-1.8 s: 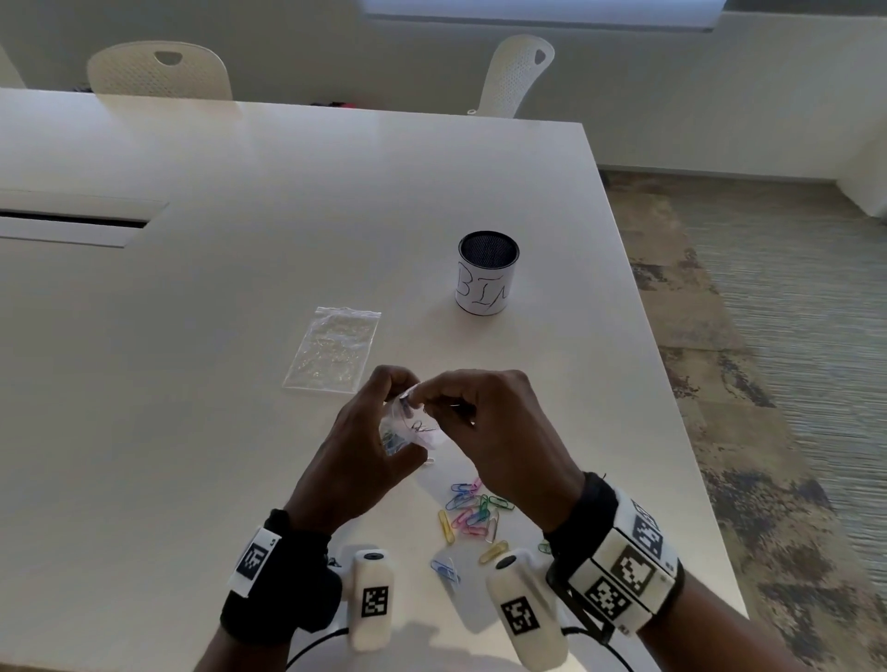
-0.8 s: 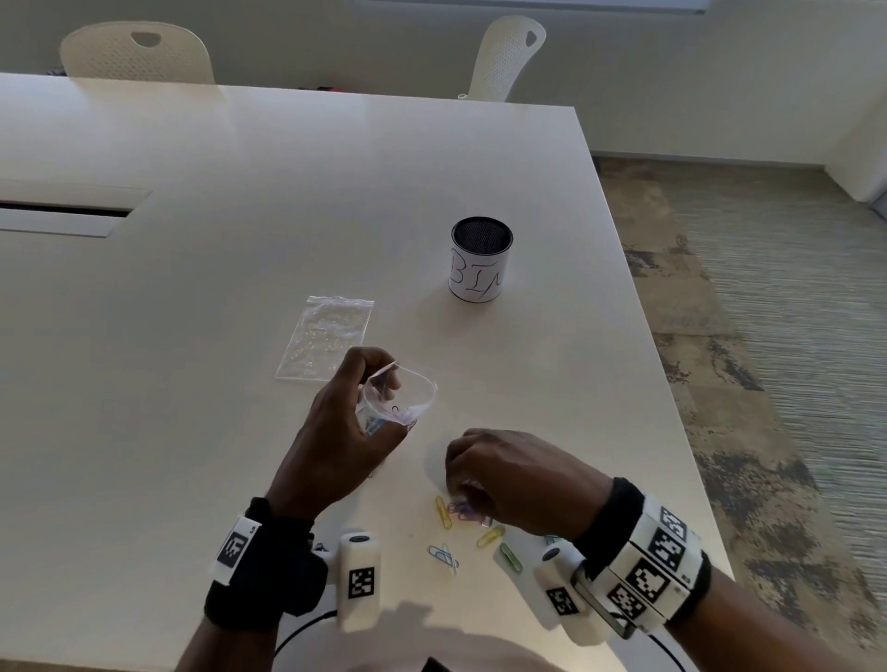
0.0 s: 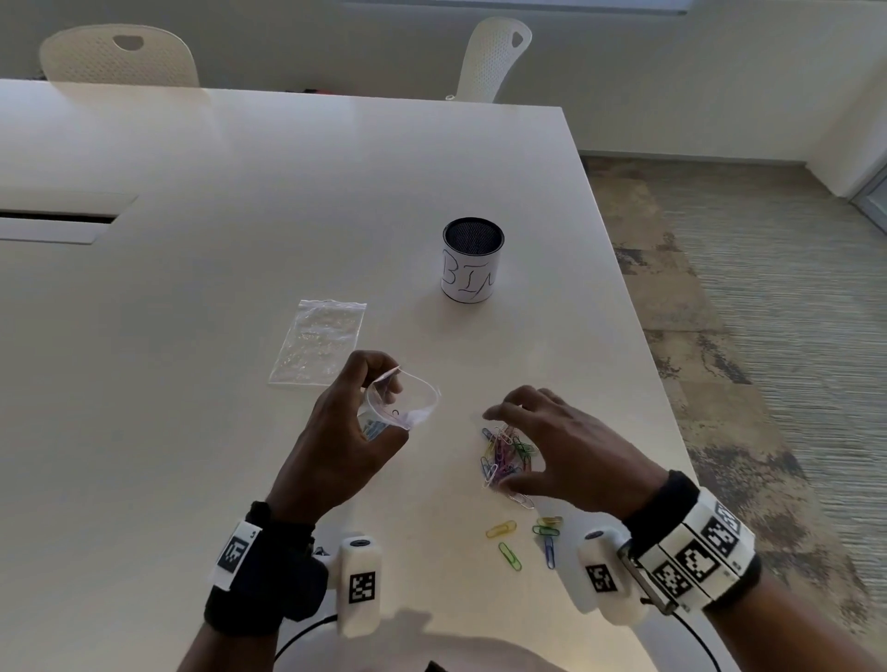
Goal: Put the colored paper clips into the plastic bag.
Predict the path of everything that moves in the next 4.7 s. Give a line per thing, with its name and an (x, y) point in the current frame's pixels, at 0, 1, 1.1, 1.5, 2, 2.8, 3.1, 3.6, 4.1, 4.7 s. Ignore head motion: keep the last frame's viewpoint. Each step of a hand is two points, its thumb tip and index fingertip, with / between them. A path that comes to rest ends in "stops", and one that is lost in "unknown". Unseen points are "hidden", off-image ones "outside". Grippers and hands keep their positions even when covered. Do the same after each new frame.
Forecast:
left hand: (408, 427)/(395, 384) (413, 429)/(403, 387) (412, 429)/(403, 386) (414, 428)/(403, 386) (411, 425)/(401, 382) (419, 430)/(411, 384) (425, 431)/(408, 386) (419, 433)/(411, 387) stops
right hand: (497, 490)/(481, 419) (511, 436)/(503, 431) (516, 436)/(507, 426) (518, 408)/(508, 398) (406, 392)/(390, 392) (445, 344)/(441, 344) (438, 436)/(427, 421) (504, 474)/(481, 410) (503, 442)/(491, 441) (516, 427)/(512, 422)

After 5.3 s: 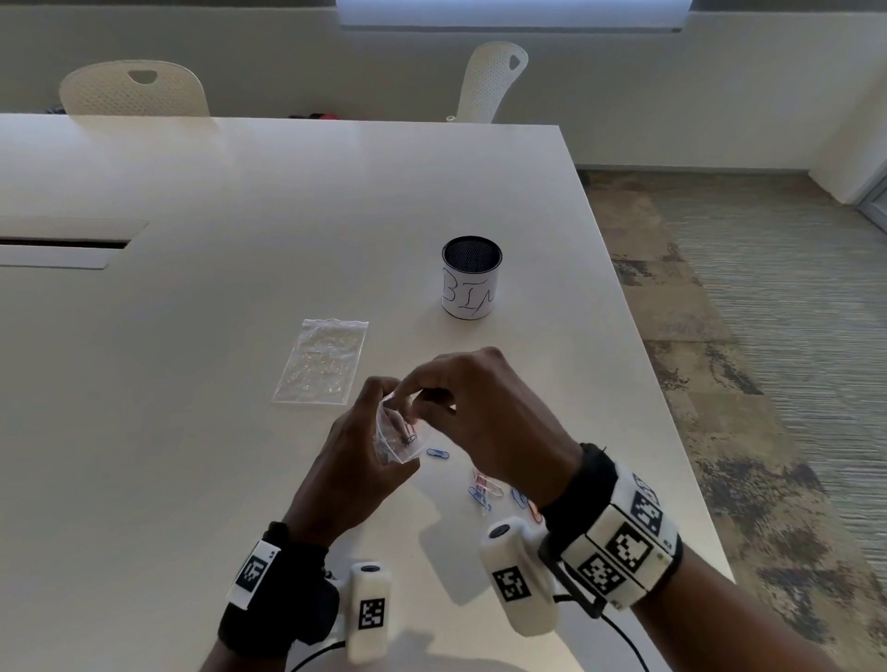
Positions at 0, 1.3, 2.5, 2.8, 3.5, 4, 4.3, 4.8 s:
bunch of colored paper clips: (499, 495) (518, 487) hidden hidden hidden (518, 496) stops
right hand: (415, 407)/(400, 402) (516, 473)/(501, 468) (433, 420)/(418, 406) (452, 411)/(438, 403) (458, 503)/(448, 500) (475, 447)/(472, 449) (421, 422)/(413, 415) (484, 480)/(467, 471)

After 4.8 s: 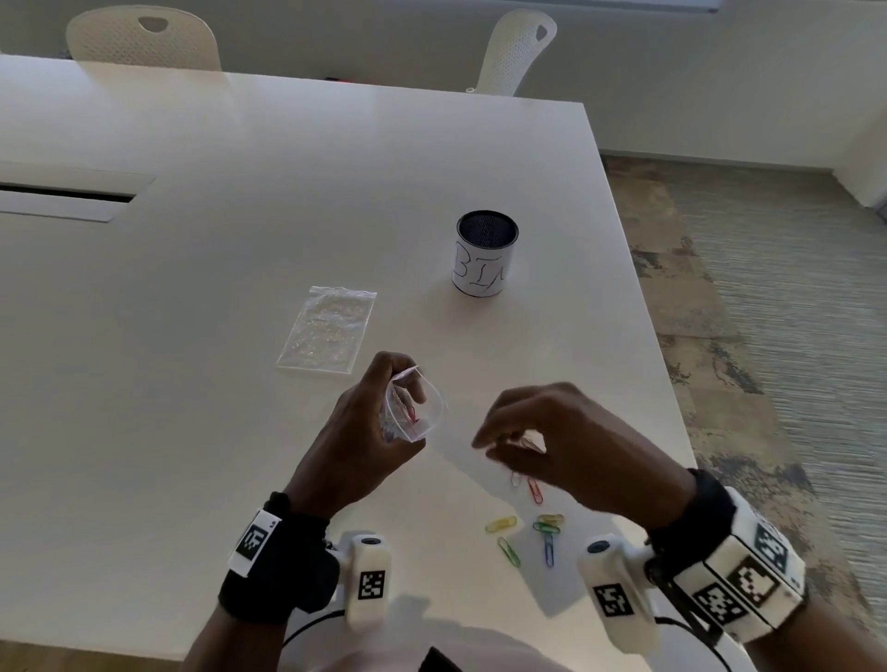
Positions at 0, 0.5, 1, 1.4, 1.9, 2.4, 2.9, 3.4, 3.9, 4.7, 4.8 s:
bunch of colored paper clips: (527, 479) (527, 479) (531, 462) (518, 457) (519, 450) (519, 450) (519, 450) (519, 450) (521, 456) (506, 459) (508, 458)
right hand: (489, 456)/(472, 447) (531, 528)/(527, 523) (531, 519)/(543, 455) (499, 474)/(495, 425) (536, 444)/(531, 451) (429, 409)/(420, 403) (472, 494)/(456, 490) (528, 519)/(513, 516) (541, 461)/(522, 446) (530, 462)/(532, 463) (531, 454)/(534, 453)

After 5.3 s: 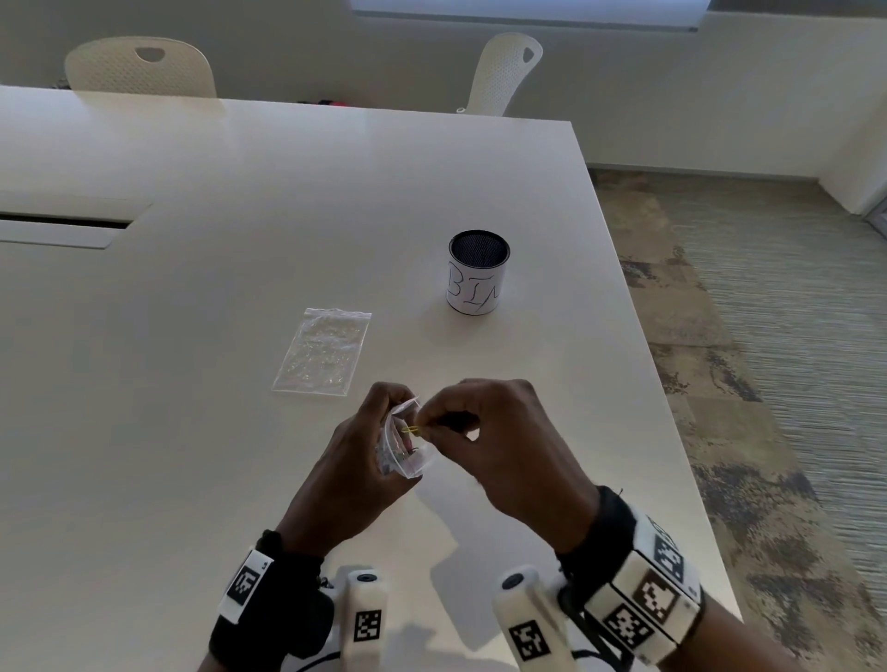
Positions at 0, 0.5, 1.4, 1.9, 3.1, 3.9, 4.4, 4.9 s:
bunch of colored paper clips: (409, 436) (493, 476) (479, 455) (483, 460) (483, 460) (483, 460) (441, 455) (397, 449)
right hand: (425, 431)/(416, 426) (498, 494)/(490, 432) (512, 449)/(511, 451) (482, 414)/(488, 413) (464, 455)/(464, 459) (538, 410)/(528, 404) (471, 481)/(473, 470) (528, 438)/(522, 428)

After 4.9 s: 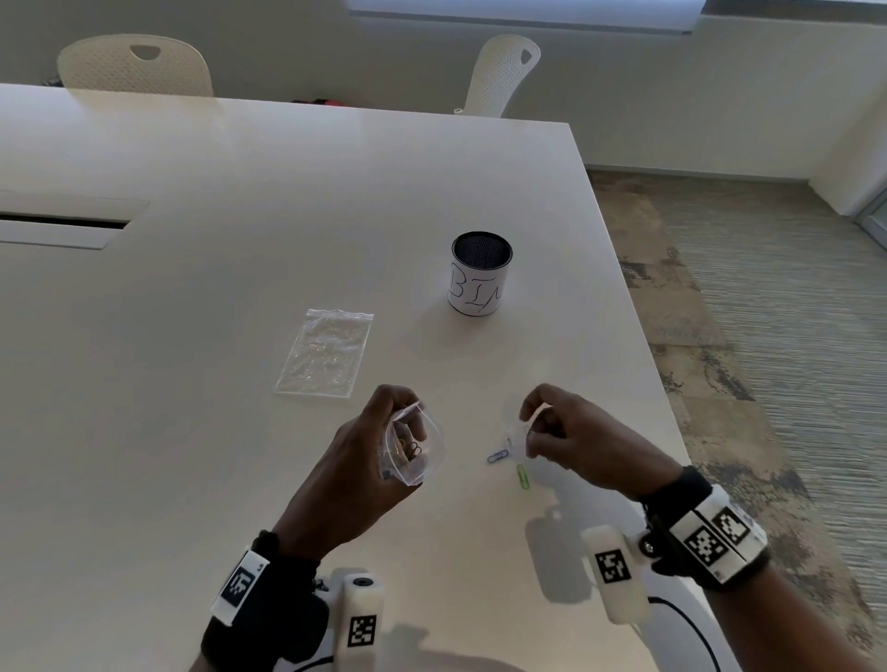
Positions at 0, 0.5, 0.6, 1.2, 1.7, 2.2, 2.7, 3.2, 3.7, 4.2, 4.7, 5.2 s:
clear zip plastic bag: (410, 445) (413, 444) (412, 444) (412, 444) (407, 445) (405, 441) (412, 447) (408, 450) (415, 449) (417, 450) (416, 451) (391, 435)
bunch of colored paper clips: (407, 450) (411, 449) (409, 449) (411, 450) (410, 452) (405, 451) (412, 458) (409, 461) (413, 461) (418, 459) (415, 462) (389, 461)
left hand: (426, 471)/(419, 421) (428, 470)/(421, 421) (427, 470)/(420, 421) (426, 470)/(420, 421) (429, 468)/(423, 417) (420, 466)/(413, 419) (425, 474)/(417, 424) (432, 472)/(418, 424) (429, 474)/(420, 428) (432, 474)/(423, 428) (433, 475)/(422, 425) (424, 457)/(401, 409)
right hand: (533, 438)/(527, 429) (503, 452)/(508, 435) (502, 452)/(511, 441) (521, 413)/(528, 431) (461, 418)/(433, 427) (473, 400)/(459, 399) (504, 447)/(493, 446) (438, 439)/(427, 431) (518, 472)/(513, 453) (512, 478)/(507, 466) (458, 441)/(455, 440) (395, 479)/(401, 459)

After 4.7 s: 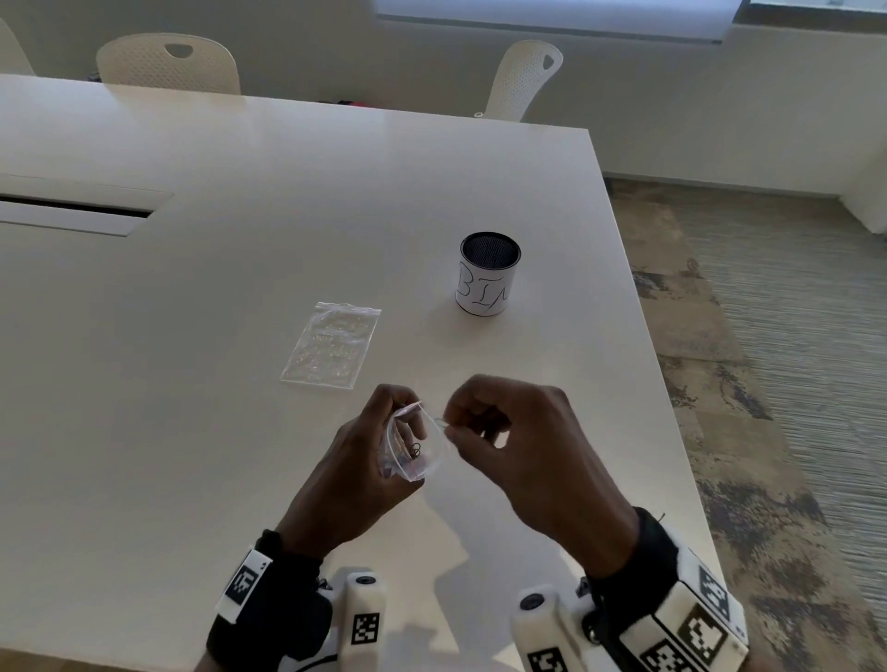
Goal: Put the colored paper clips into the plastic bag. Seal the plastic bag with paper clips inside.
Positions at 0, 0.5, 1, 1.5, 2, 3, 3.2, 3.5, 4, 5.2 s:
clear zip plastic bag: (412, 443) (388, 426) (412, 415) (458, 451) (465, 449) (465, 447) (465, 447) (465, 452) (467, 445) (438, 401)
bunch of colored paper clips: (407, 452) (383, 450) (420, 439) (455, 478) (464, 476) (463, 471) (463, 471) (463, 473) (467, 468) (425, 431)
left hand: (427, 469)/(418, 418) (420, 451)/(399, 401) (383, 399)/(379, 386) (425, 411)/(428, 414) (468, 408)/(466, 399) (466, 405)/(464, 398) (466, 402)/(467, 398) (463, 403)/(465, 406) (452, 406)/(451, 404) (403, 340)/(401, 328)
right hand: (451, 434)/(448, 433) (387, 468)/(395, 450) (446, 394)/(450, 402) (512, 412)/(511, 410) (494, 408)/(502, 393) (484, 401)/(485, 398) (484, 401)/(484, 401) (479, 405)/(483, 413) (505, 395)/(505, 403) (435, 418)/(431, 401)

